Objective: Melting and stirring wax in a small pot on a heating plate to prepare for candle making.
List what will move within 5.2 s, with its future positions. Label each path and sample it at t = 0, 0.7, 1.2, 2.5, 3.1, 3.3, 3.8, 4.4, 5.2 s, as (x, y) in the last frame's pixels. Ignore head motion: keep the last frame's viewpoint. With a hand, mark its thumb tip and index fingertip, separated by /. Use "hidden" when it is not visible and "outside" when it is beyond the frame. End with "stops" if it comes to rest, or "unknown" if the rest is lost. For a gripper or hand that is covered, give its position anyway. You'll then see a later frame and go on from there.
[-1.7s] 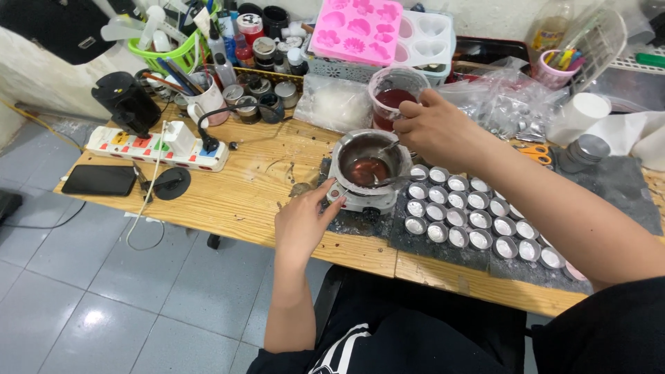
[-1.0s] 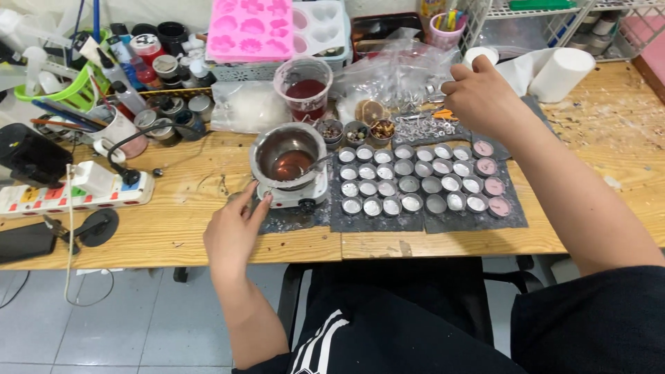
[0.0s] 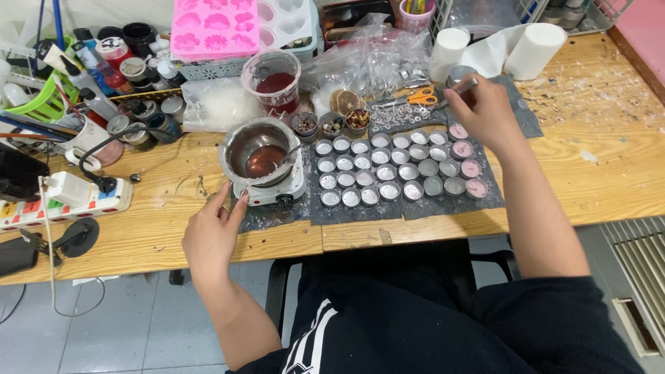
metal tweezers: (455, 93) (502, 121) (465, 104) (359, 153) hidden hidden hidden (367, 192) (367, 192)
metal spoon: (290, 156) (290, 156) (290, 156) (290, 156) (290, 156) (281, 156) (275, 142) (270, 149) (260, 155)
metal tealight cup: (458, 132) (458, 132) (416, 107) (267, 158) (267, 158) (267, 158) (259, 166) (254, 173) (247, 168)
right hand: (447, 99)/(452, 98) (492, 118)/(500, 116) (466, 97)/(474, 92) (361, 165)/(371, 162) (306, 166)/(305, 144) (292, 145)/(286, 147) (307, 133)/(298, 130) (294, 149)/(285, 145) (277, 166)/(273, 159)

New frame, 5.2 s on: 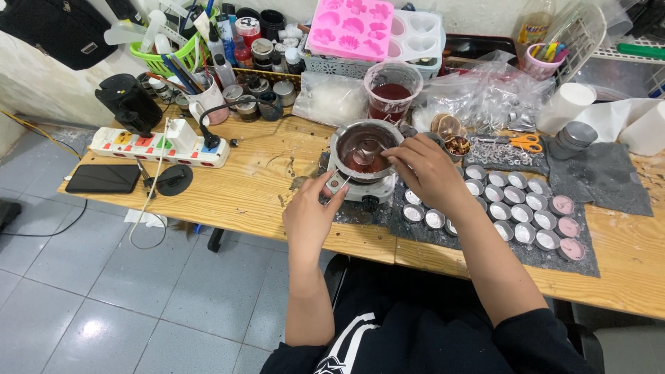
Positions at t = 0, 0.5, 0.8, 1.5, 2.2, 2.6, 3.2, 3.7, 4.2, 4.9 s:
metal spoon: (378, 149) (379, 145) (395, 139) (395, 140) (382, 151) (380, 147) (388, 146) (385, 140) stops
metal tealight cup: (363, 157) (362, 160) (363, 163) (364, 159) (361, 160) (366, 154) (377, 157) (372, 149) (371, 157) (366, 156)
right hand: (390, 163)/(389, 156) (394, 153)/(389, 144) (411, 146)/(406, 141) (430, 127)/(418, 130) (396, 157)/(393, 153) (392, 158)/(391, 152) (391, 143)/(392, 139) (396, 143)/(394, 139) (400, 145)/(396, 144) (398, 153)/(393, 148)

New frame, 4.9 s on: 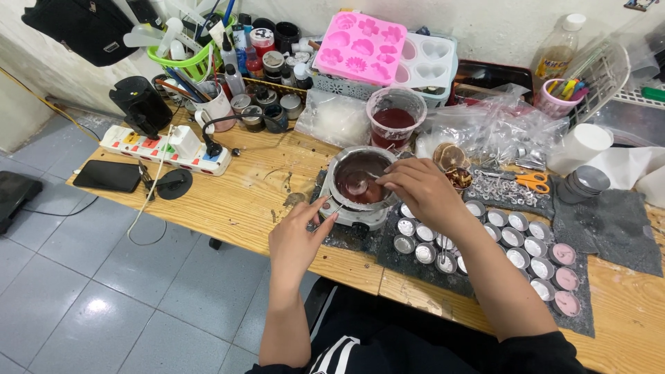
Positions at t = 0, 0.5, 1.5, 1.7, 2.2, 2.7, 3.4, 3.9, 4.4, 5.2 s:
metal spoon: (372, 177) (389, 165) (376, 173) (386, 176) (381, 179) (372, 175) (388, 175) (389, 168) (390, 182) (380, 166)
right hand: (389, 187)/(385, 181) (399, 173)/(398, 168) (389, 184)/(388, 178) (393, 181)/(394, 178) (392, 183)/(390, 179) (390, 182)/(388, 177) (399, 173)/(399, 172) (407, 162)/(401, 162) (410, 159)/(404, 168) (398, 172)/(397, 168)

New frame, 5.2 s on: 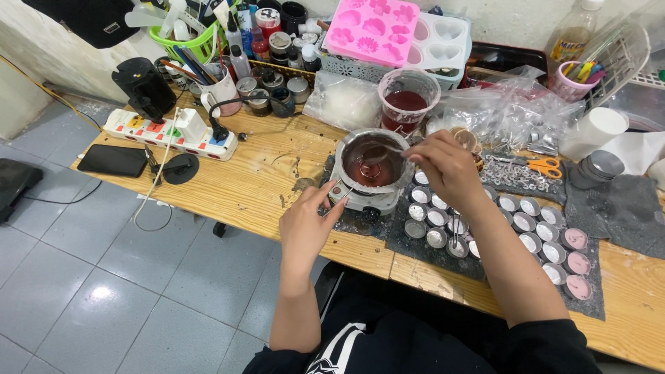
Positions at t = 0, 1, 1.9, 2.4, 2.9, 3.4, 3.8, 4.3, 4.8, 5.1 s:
metal tweezers: (456, 229) (456, 229) (456, 229) (456, 229) (456, 229) (456, 229) (456, 229) (468, 201) (436, 137) (402, 161)
metal spoon: (392, 150) (392, 159) (396, 154) (391, 159) (410, 152) (394, 183) (402, 185) stops
right hand: (411, 155)/(409, 151) (403, 165)/(403, 162) (407, 165)/(409, 162) (398, 167)/(402, 164) (415, 161)/(418, 158) (408, 176)/(406, 173) (458, 197)/(473, 204) (462, 208)/(472, 212) (448, 141)/(437, 123) (415, 154)/(410, 140)

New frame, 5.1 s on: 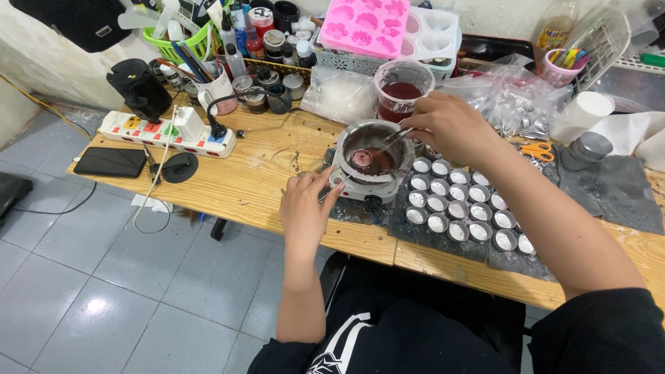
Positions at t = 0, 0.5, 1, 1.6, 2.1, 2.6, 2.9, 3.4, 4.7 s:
metal tweezers: (395, 137) (375, 146) (377, 144) (382, 146) (381, 148) (384, 144) (400, 139) (390, 156) (430, 153)
metal tealight cup: (361, 158) (361, 158) (362, 159) (363, 157) (363, 157) (365, 156) (372, 157) (372, 157) (398, 141)
pink wax disc: hidden hidden hidden hidden hidden (364, 153) (384, 149) (366, 168) (357, 162)
right hand: (407, 139)/(402, 126) (391, 150)/(388, 140) (399, 142)/(395, 134) (394, 148)/(393, 142) (391, 149)/(392, 142) (400, 145)/(397, 141) (416, 141)/(412, 136) (398, 157)/(397, 149) (435, 160)/(430, 160)

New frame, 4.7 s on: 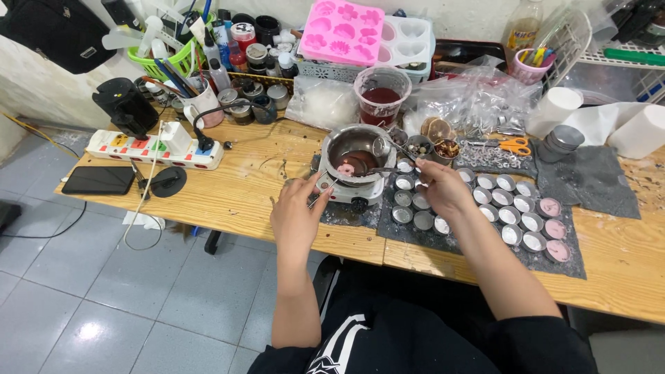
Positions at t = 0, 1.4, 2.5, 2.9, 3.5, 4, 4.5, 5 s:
metal tweezers: (406, 154) (371, 150) (417, 153) (425, 150) (568, 171) (573, 175) (570, 168) (472, 192)
metal tealight cup: (381, 145) (351, 164) (386, 151) (399, 136) (536, 176) (550, 184) stops
right hand: (419, 162)/(414, 163) (381, 149)/(385, 141) (427, 161)/(429, 154) (432, 158)/(434, 153) (580, 174)/(586, 175) (585, 183)/(585, 187) (574, 177)/(580, 173) (470, 190)/(480, 194)

